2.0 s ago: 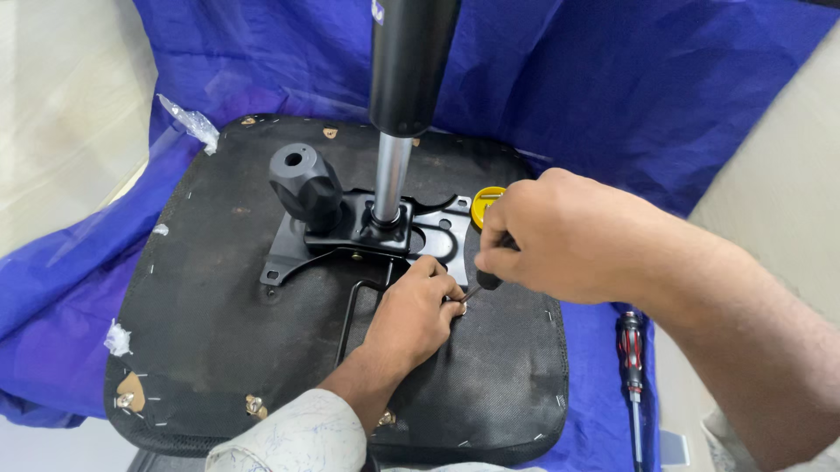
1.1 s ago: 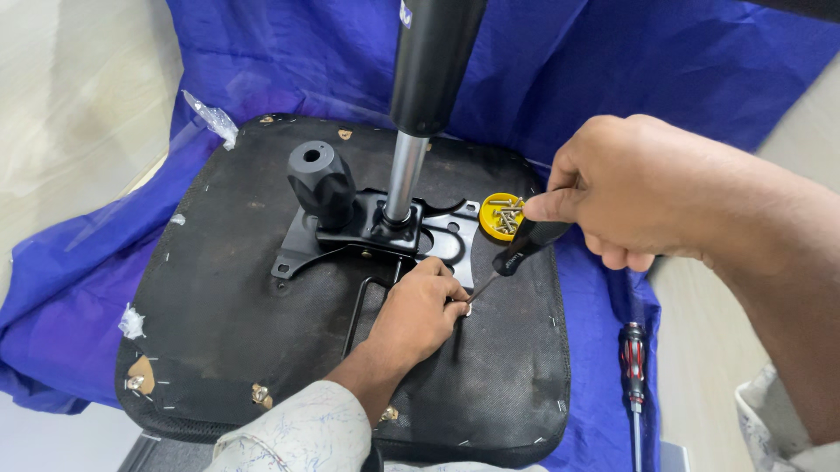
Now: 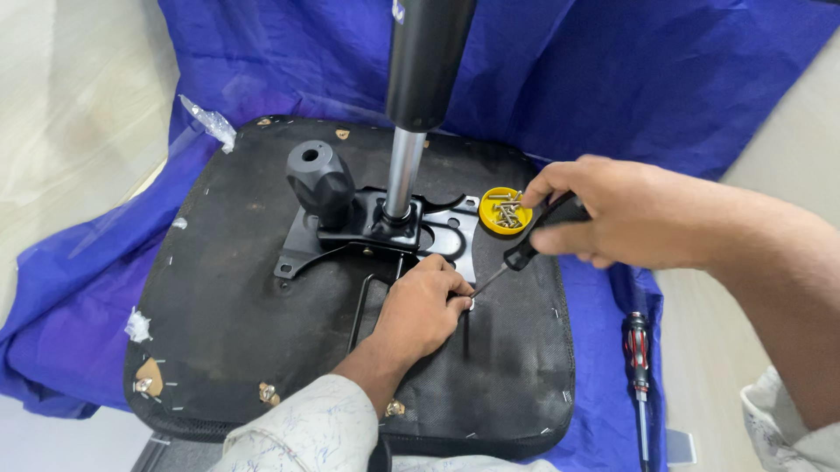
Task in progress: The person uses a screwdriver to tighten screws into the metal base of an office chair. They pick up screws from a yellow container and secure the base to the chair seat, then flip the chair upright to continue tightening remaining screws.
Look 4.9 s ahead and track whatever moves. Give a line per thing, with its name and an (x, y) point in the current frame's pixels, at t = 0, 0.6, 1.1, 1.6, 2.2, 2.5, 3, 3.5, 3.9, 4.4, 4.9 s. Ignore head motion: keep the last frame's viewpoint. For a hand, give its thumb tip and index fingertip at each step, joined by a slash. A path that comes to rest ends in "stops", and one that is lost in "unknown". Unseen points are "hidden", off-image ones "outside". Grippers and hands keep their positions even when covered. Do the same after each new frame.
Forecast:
black-handled screwdriver: (521, 253) (523, 283) (627, 257) (569, 242) (582, 242) (578, 247) (578, 248) (588, 247) (624, 270) (651, 293) (638, 314)
left hand: (468, 302)/(467, 297) (473, 308)/(471, 297) (471, 306)/(471, 298) (474, 308)/(474, 300) (474, 308)/(471, 294) (473, 307)/(471, 293) (475, 300)/(474, 284) (490, 209)/(498, 203) (491, 229)/(495, 223) (452, 226)/(458, 212) (484, 242)/(481, 219)
right hand: (534, 243)/(530, 211) (507, 302)/(497, 259) (629, 282)/(617, 254) (563, 257)/(565, 236) (581, 255)/(580, 236) (576, 260)/(575, 243) (576, 260)/(578, 244) (588, 265)/(581, 241) (637, 301)/(631, 271) (660, 317)/(653, 286) (649, 346)/(641, 310)

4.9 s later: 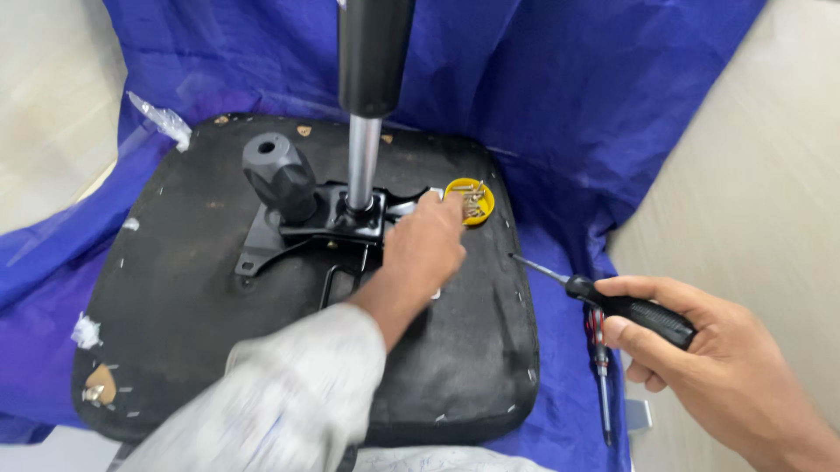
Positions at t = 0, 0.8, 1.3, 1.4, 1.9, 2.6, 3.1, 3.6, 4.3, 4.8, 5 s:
black-handled screwdriver: (601, 298) (585, 352) (605, 413) (596, 433) outside (333, 458) (267, 398) (287, 389) (423, 314) (566, 363) (528, 270)
small metal screw: hidden (421, 362) (438, 369) (439, 371) (364, 442) (151, 436) (234, 269) (273, 262) (274, 271) stops
left hand: (456, 236)/(452, 214) (428, 370)/(415, 358) (442, 379)/(431, 369) (443, 377)/(432, 367) (378, 456)/(367, 436) (148, 448)/(151, 424) (229, 278)/(241, 264) (269, 267)/(276, 258) (268, 280)/(277, 274) stops
right hand: (611, 327)/(604, 293) (610, 392)/(596, 352) (628, 460)/(603, 402) outside/(606, 428) outside/(589, 471) outside/(350, 440) (240, 452)/(290, 397) (251, 431)/(310, 389) (427, 346)/(451, 326) (562, 330)/(573, 328) (554, 241)/(564, 249)

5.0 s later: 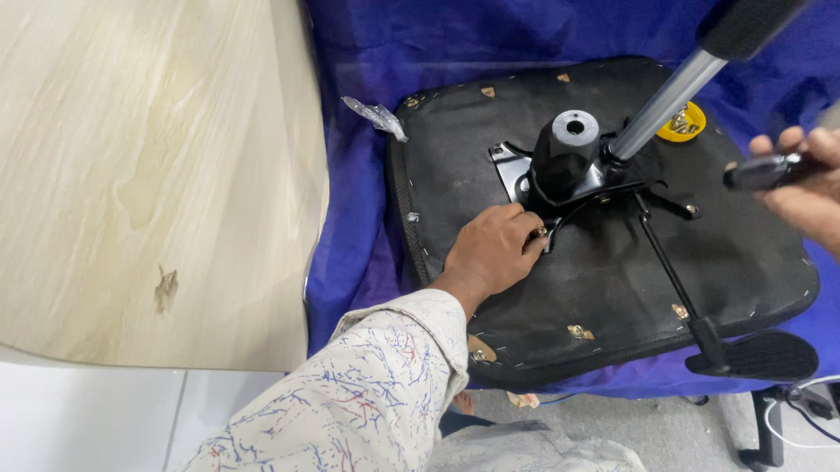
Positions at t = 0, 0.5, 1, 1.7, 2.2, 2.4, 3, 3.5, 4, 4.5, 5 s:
black-handled screwdriver: (768, 172) (727, 102) (738, 125) (685, 151) (680, 154) (679, 157) (748, 212) (806, 243) (704, 267) (653, 248) (639, 244)
small metal screw: (542, 232) (541, 234) (540, 234) (513, 228) (520, 229) (518, 227) (528, 239) (537, 237) stops
left hand: (543, 240)/(537, 230) (542, 241)/(536, 231) (543, 240)/(537, 230) (512, 235)/(506, 232) (518, 236)/(513, 234) (518, 233)/(513, 230) (528, 239)/(532, 232) (530, 252)/(540, 231) (535, 244)/(541, 227) (542, 239)/(538, 233) (545, 240)/(536, 237)
right hand: (807, 136)/(815, 141) (763, 68)/(746, 77) (780, 74)/(793, 106) (640, 103)/(635, 90) (639, 103)/(632, 98) (642, 104)/(635, 100) (713, 161)/(708, 165) (735, 235)/(733, 221) (709, 302)/(668, 239) (674, 274)/(647, 246) (644, 265)/(606, 243)

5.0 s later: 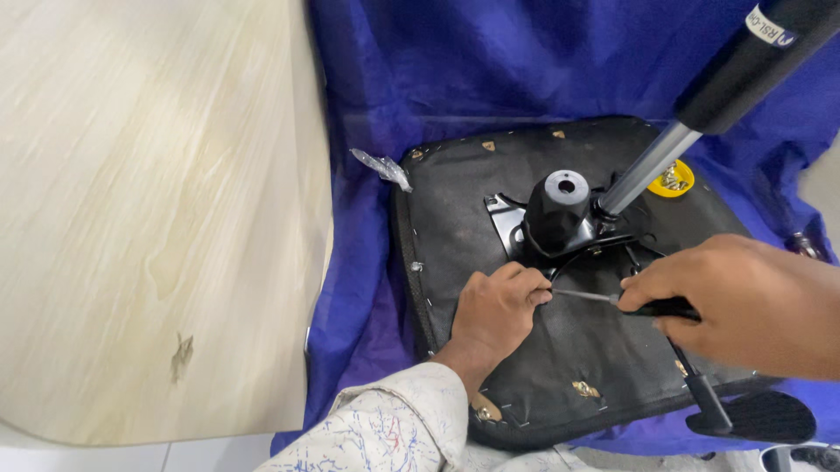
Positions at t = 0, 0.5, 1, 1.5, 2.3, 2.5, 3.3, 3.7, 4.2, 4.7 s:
black-handled screwdriver: (646, 304) (618, 274) (606, 244) (621, 253) (611, 248) (619, 243) (665, 262) (671, 263) (692, 262) (702, 251)
small metal screw: (547, 291) (549, 291) (545, 292) (550, 291) (551, 293) (554, 295) (563, 293) (567, 292) (568, 289) hidden
left hand: (551, 293)/(543, 289) (551, 293)/(545, 292) (547, 295)/(544, 289) (555, 299)/(549, 290) (559, 300)/(555, 290) (558, 300)/(555, 289) (563, 301)/(562, 292) (565, 300)/(564, 290) (561, 289)/(561, 284) (559, 285)/(559, 277)
right hand: (652, 326)/(613, 301) (587, 274)/(572, 251) (611, 211)/(619, 206) (635, 233)/(661, 222) (634, 248)/(619, 213) (660, 232)/(615, 195) (736, 266)/(715, 226) (725, 268)/(729, 222) (740, 271)/(754, 232) (732, 242)/(738, 204)

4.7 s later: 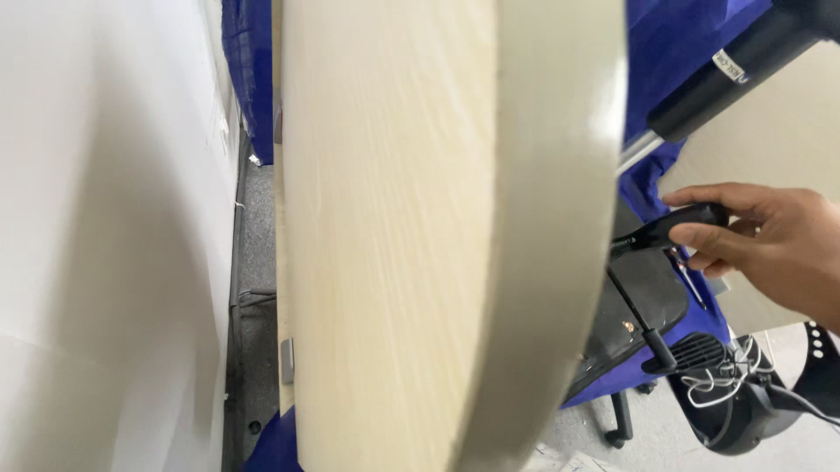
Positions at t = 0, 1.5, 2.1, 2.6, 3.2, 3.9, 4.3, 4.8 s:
black-handled screwdriver: (648, 236) (616, 240) (612, 246) (624, 261) (619, 261) (631, 247) (615, 249) (619, 255)
left hand: (535, 269)/(530, 262) (523, 280)/(527, 267) (529, 276)/(529, 264) (531, 282)/(529, 266) (524, 281)/(520, 267) (500, 279)/(497, 270) (530, 270)/(527, 262) (536, 276)/(531, 260)
right hand: (675, 229)/(668, 201) (635, 230)/(646, 207) (637, 237)/(646, 231) (632, 266)/(650, 245) (634, 233)/(659, 241) (660, 213)/(684, 236) (648, 254)/(656, 224) (642, 261)/(652, 227)

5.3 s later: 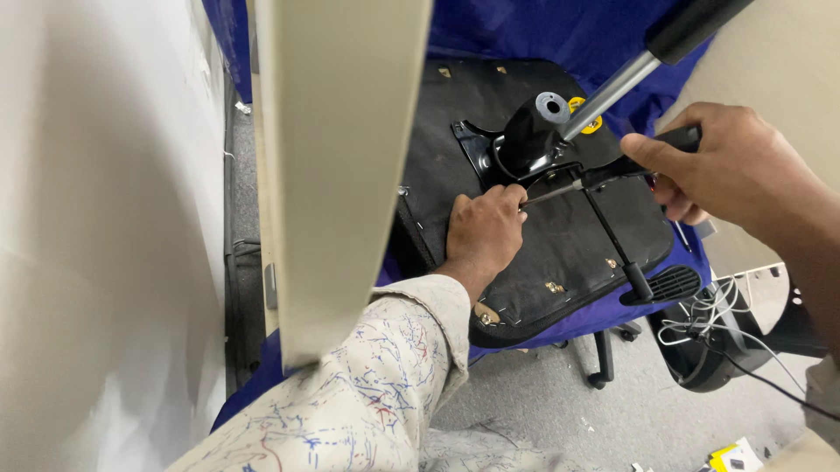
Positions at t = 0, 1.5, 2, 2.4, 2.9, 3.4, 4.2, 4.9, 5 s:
black-handled screwdriver: (604, 174) (570, 163) (567, 157) (569, 162) (579, 166) (570, 166) stops
small metal screw: (521, 206) (505, 214) (507, 211) (505, 211) (504, 214) (510, 211) (504, 209) (509, 203) (508, 203)
right hand: (641, 153)/(677, 172) (577, 139)/(580, 133) (582, 149)/(579, 130) (579, 137)/(587, 138) (589, 142)/(595, 130) (588, 154)/(577, 124) (578, 161)/(599, 154) (589, 151)/(588, 134) (587, 118)/(596, 126)

